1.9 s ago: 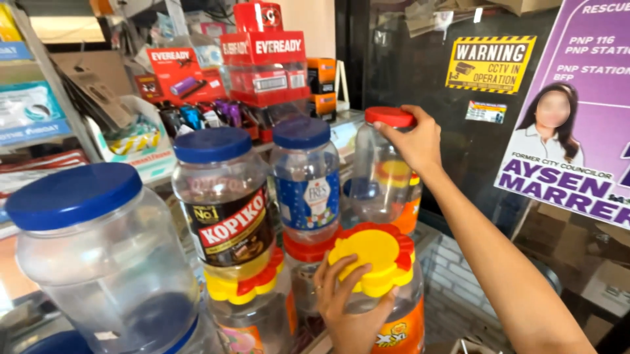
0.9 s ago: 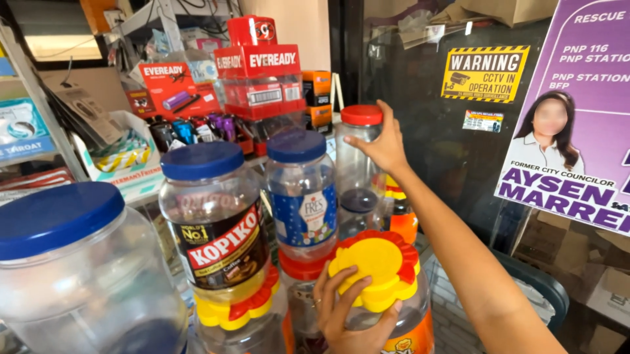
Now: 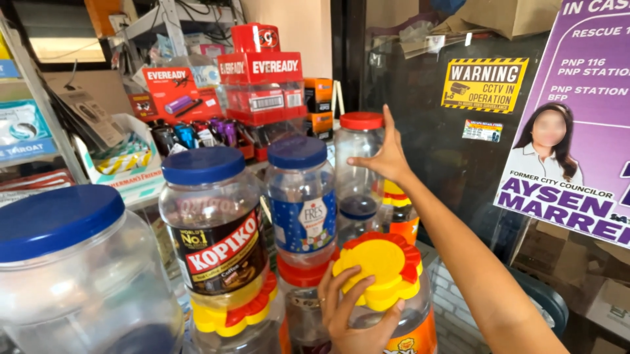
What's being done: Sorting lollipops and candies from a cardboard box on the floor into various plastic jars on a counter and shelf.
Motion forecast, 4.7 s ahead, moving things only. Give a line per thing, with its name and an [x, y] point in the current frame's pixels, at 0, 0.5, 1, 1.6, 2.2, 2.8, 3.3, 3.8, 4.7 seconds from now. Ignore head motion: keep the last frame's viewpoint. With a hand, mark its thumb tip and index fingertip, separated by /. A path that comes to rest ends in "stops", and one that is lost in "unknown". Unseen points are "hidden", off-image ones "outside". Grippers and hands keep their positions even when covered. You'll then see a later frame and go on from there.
clear jar with orange label: [390, 317] [400, 339] outside outside outside outside outside outside outside
yellow and red flower-shaped lid: [379, 266] [389, 288] outside outside outside outside outside outside outside
left hand: [395, 303]/[372, 279] [402, 320]/[378, 294] outside outside outside outside outside outside outside
right hand: [348, 163]/[391, 105] [380, 167]/[403, 124] outside outside outside outside outside outside outside

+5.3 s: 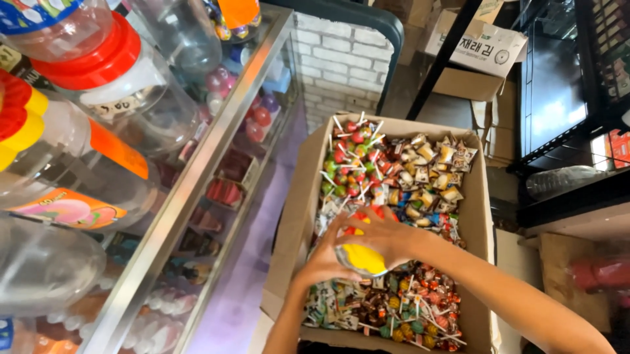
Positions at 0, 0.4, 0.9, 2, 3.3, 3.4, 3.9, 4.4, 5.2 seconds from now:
clear jar with orange label: [362, 252] [360, 254] [362, 254] [316, 185] [312, 149] [316, 148] [315, 148] [317, 145] [311, 148]
yellow and red flower-shaped lid: [367, 242] [363, 244] [367, 245] [395, 239] [388, 233] stops
red lollipop: hidden hidden hidden hidden [369, 156] [382, 124] [322, 135] hidden hidden
left hand: [360, 280]/[343, 214] [360, 285]/[341, 218] [356, 281]/[339, 218] [312, 208]/[285, 202] [322, 161]/[293, 153] [326, 162]/[299, 151] [328, 164]/[302, 137] [330, 164]/[303, 140] [323, 160]/[295, 141]
right hand: [387, 277]/[335, 246] [375, 278]/[339, 230] [385, 282]/[334, 256] [398, 219]/[397, 213] [373, 151]/[375, 147] [393, 114]/[406, 103] [334, 115]/[330, 110] [359, 140]/[357, 138] [339, 118]/[337, 119]

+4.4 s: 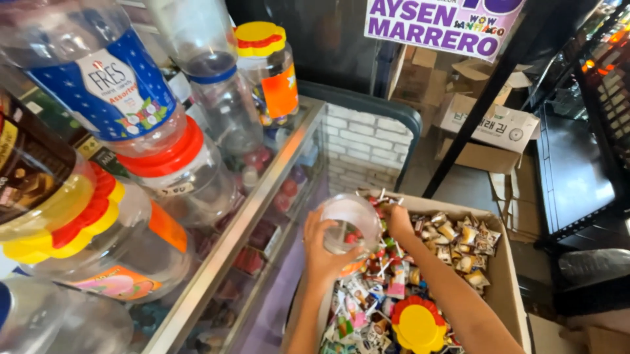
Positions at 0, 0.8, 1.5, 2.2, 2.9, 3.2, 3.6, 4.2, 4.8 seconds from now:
clear jar with orange label: [348, 230] [342, 232] [349, 231] [345, 231] [357, 228] [360, 223] [337, 217] stops
red lollipop: hidden hidden hidden hidden hidden [398, 235] [406, 187] hidden hidden
left hand: [360, 249]/[335, 225] [353, 245]/[327, 225] [362, 249]/[338, 230] [358, 249]/[332, 228] [369, 248]/[345, 229] [376, 245]/[357, 228] [350, 230]/[323, 220] [344, 230]/[321, 217] [345, 232]/[322, 218]
right hand: [384, 213]/[381, 211] [369, 202]/[366, 202] [385, 206]/[381, 201] [406, 169]/[404, 172] [398, 244]/[404, 241] [398, 238]/[399, 234] [424, 180]/[422, 183] [373, 176]/[374, 184] [387, 208]/[379, 205]

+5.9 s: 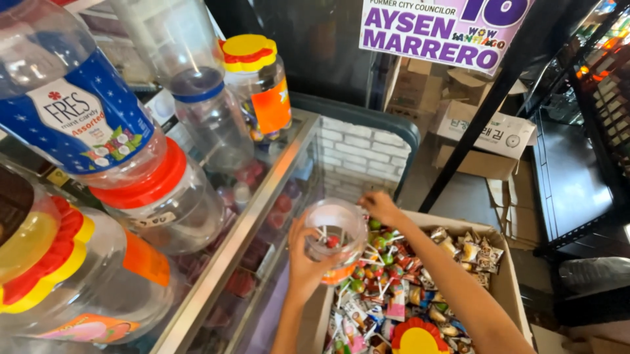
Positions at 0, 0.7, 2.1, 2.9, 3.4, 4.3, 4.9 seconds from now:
right hand: [363, 198]/[362, 200] [362, 223]/[357, 215] [367, 248]/[374, 245] [368, 200]/[362, 202] [378, 226]/[376, 225] [383, 226]/[382, 224] [367, 223]/[363, 220]

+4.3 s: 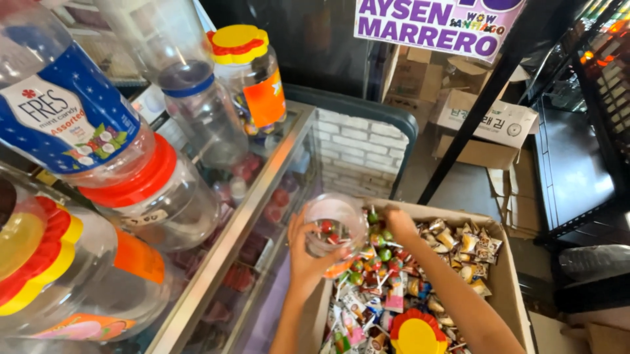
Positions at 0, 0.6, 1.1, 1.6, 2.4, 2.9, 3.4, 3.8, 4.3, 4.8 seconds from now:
red lollipop: hidden hidden hidden hidden hidden hidden hidden [371, 211] [341, 224] hidden
right hand: [384, 221]/[383, 219] [368, 219]/[364, 217] [361, 237]/[355, 229] [354, 247]/[353, 237] [414, 191]/[415, 191] [384, 191]/[381, 198] [350, 230]/[346, 219] [367, 214]/[367, 210] [357, 216]/[362, 196] [367, 216]/[363, 211]

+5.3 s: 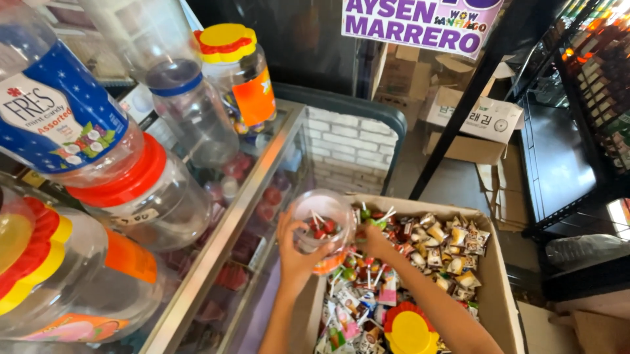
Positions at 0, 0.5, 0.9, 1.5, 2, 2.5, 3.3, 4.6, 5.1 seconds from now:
red lollipop: hidden hidden hidden hidden [389, 190] [346, 215] hidden hidden hidden
right hand: [353, 247]/[350, 237] [345, 210]/[339, 192] [361, 201]/[359, 198] [368, 265]/[361, 260] [385, 194]/[395, 181] [343, 214]/[341, 202] [382, 272]/[378, 255] [376, 259]/[380, 250] [390, 248]/[401, 245]

